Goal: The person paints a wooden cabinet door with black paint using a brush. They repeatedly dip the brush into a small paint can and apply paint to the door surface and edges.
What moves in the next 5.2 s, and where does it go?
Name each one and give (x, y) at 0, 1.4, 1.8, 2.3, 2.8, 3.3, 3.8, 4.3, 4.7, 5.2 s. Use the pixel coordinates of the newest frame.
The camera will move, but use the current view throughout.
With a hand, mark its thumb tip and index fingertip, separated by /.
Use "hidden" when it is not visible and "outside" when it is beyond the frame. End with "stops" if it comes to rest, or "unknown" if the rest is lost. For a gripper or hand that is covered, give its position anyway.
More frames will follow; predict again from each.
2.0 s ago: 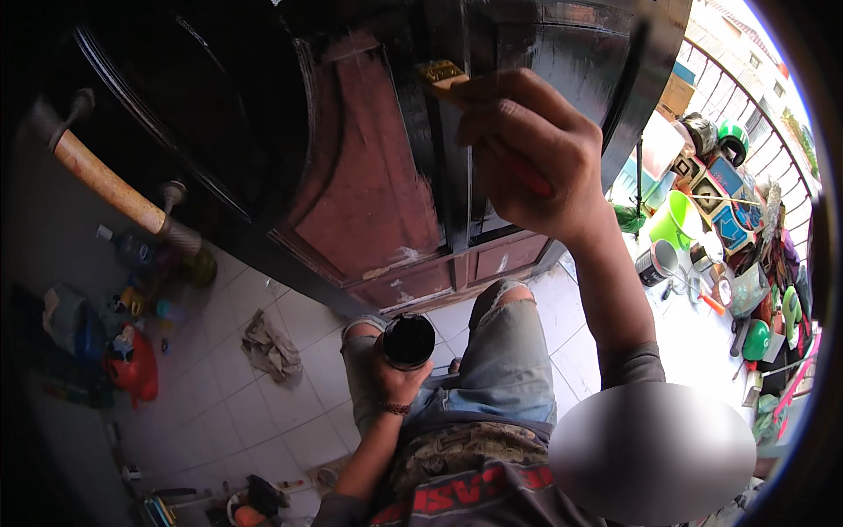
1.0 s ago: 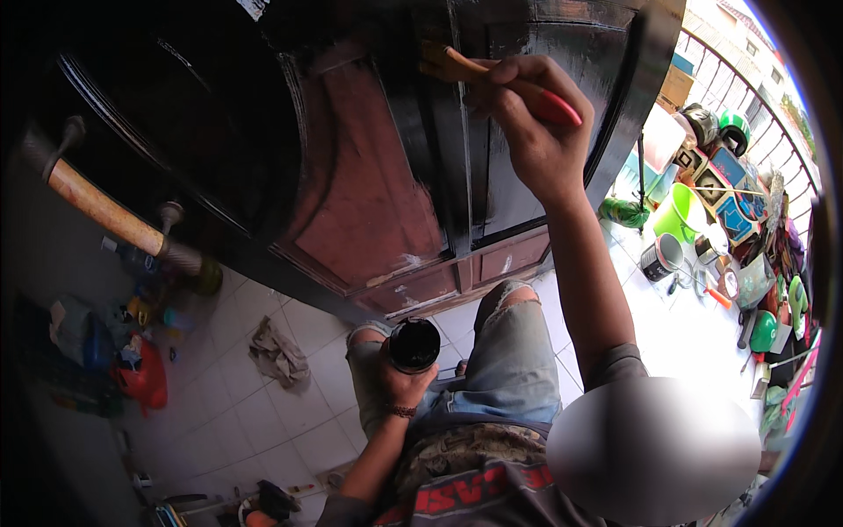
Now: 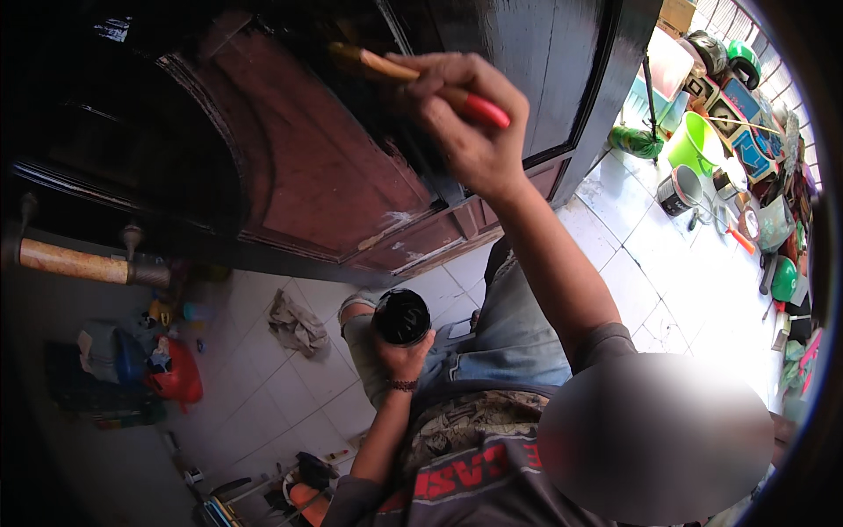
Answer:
wooden paintbrush with red-tipped handle: (408, 76) (430, 158) (454, 211) (449, 206) (458, 221) (441, 187) (456, 231) (408, 107) (449, 219) (412, 15)
right hand: (419, 102)/(418, 95) (456, 173)/(457, 167) (458, 206)/(458, 205) (462, 205)/(462, 201) (466, 218)/(470, 214) (442, 180)/(448, 173) (454, 222)/(458, 222) (420, 112)/(420, 94) (451, 215)/(454, 213) outside

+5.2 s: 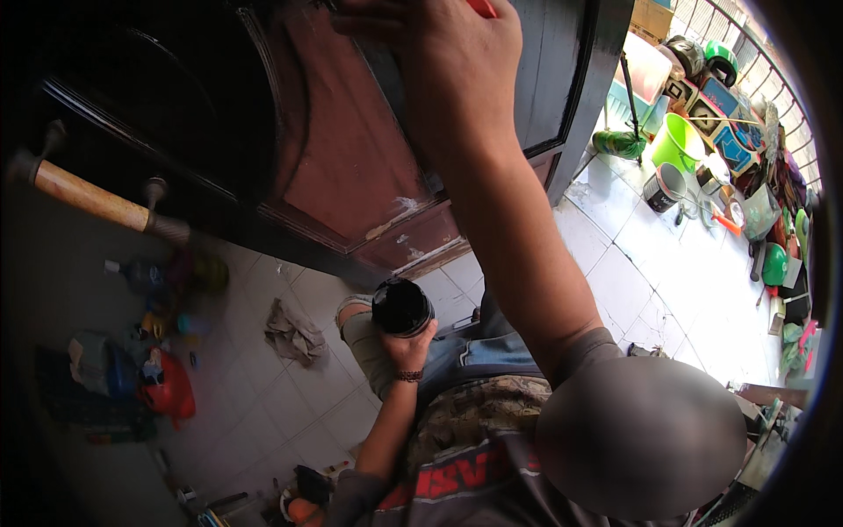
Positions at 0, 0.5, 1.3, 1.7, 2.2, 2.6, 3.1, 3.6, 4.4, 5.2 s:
wooden paintbrush with red-tipped handle: (454, 4) (460, 198) (460, 212) (458, 139) (468, 219) (471, 208) (470, 199) (463, 207) (466, 206) (506, 172)
right hand: outside (463, 199)/(464, 197) (459, 202)/(460, 205) (478, 147)/(470, 144) (476, 212)/(475, 216) (474, 198)/(473, 202) (474, 192)/(472, 195) (462, 201)/(463, 202) (462, 202)/(464, 202) (524, 173)/(517, 168)

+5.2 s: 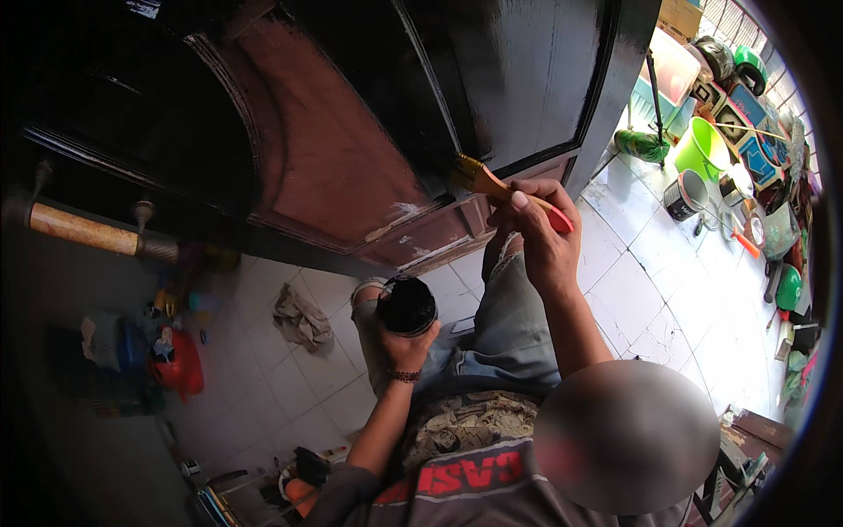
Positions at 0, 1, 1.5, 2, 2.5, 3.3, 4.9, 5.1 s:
wooden paintbrush with red-tipped handle: (501, 192) (457, 219) (437, 187) (478, 256) (409, 322) (402, 326) (409, 307) (424, 287)
left hand: (439, 323)/(390, 293) (435, 324)/(394, 298) (434, 322)/(391, 295) (430, 315)/(385, 289) (417, 313)/(364, 292) (409, 319)/(363, 302) (402, 319)/(359, 308) (402, 315)/(355, 303)
right hand: (520, 197)/(514, 187) (467, 244)/(453, 231) (454, 223)/(439, 211) (500, 277)/(506, 259) (429, 332)/(415, 328) (425, 331)/(400, 329) (406, 312)/(417, 298) (438, 278)/(437, 273)

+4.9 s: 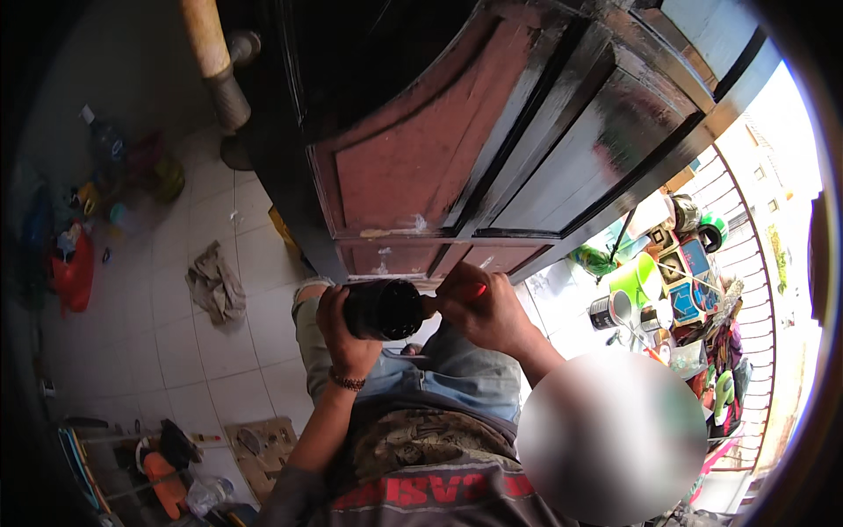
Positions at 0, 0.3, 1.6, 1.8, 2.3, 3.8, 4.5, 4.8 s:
wooden paintbrush with red-tipped handle: (441, 300) (455, 288) (501, 28) (534, 52) (563, 61) (557, 54) (570, 35) (583, 73)
small can of black paint: (383, 310) (369, 298) (368, 297) (367, 293) (368, 295) (369, 294) (375, 297) (377, 295)
right hand: (441, 303)/(449, 295) (474, 284)/(469, 280) (478, 58)/(494, 22) (506, 64)/(522, 38) (538, 75)/(541, 49) (580, 104)/(570, 97) (595, 88)/(586, 70) (592, 105)/(590, 89)

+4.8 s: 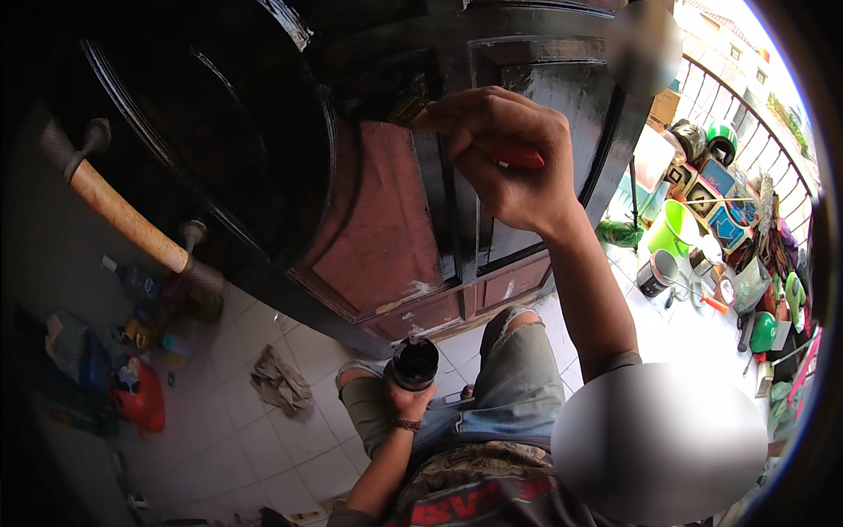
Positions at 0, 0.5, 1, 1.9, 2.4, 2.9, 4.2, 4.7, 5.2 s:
wooden paintbrush with red-tipped handle: (441, 125) (374, 72) (457, 54) (385, 151) (396, 173) (412, 93) (400, 104) (381, 161) (368, 196)
right hand: (470, 148)/(453, 139) (382, 83)/(380, 73) (473, 28)/(459, 26) (408, 206)/(385, 208) (447, 201)/(435, 204) (474, 123)/(469, 124) (470, 131)/(455, 135) (424, 224)/(409, 217) (403, 256)/(388, 249)

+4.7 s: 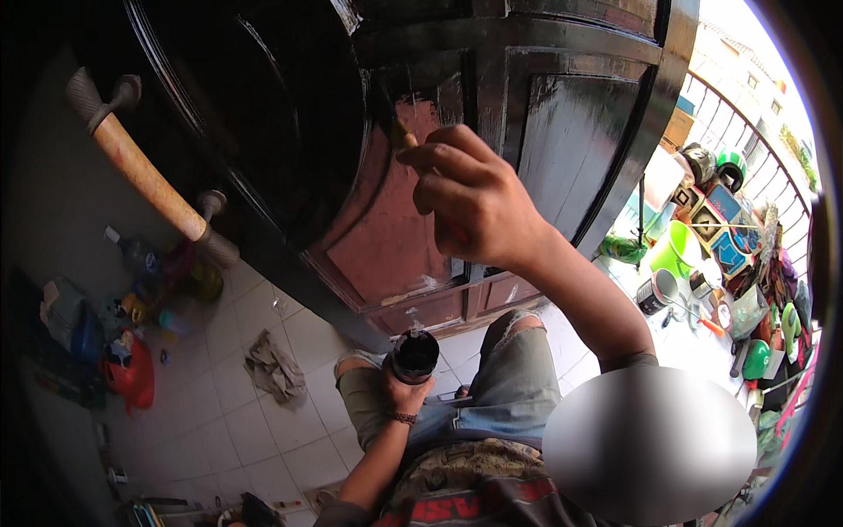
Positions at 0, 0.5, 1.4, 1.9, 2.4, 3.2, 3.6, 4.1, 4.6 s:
wooden paintbrush with red-tipped handle: (414, 150) (393, 184) (433, 147) (408, 179) (450, 95) (439, 142) (444, 133) (423, 187) (367, 276)
small can of black paint: (414, 357) (414, 357) (406, 363) (406, 363) (400, 370) (399, 373) stops
left hand: (433, 377)/(396, 351) (435, 377)/(398, 351) (428, 381)/(393, 357) (426, 385)/(391, 358) (422, 388)/(384, 365) (419, 391)/(381, 368) stops
right hand: (448, 215)/(436, 206) (422, 246)/(409, 236) (441, 212)/(438, 207) (449, 217)/(446, 216) (473, 119)/(466, 123) (431, 162)/(444, 170) (432, 155)/(448, 151) (428, 189)/(438, 188) (378, 290)/(378, 281)

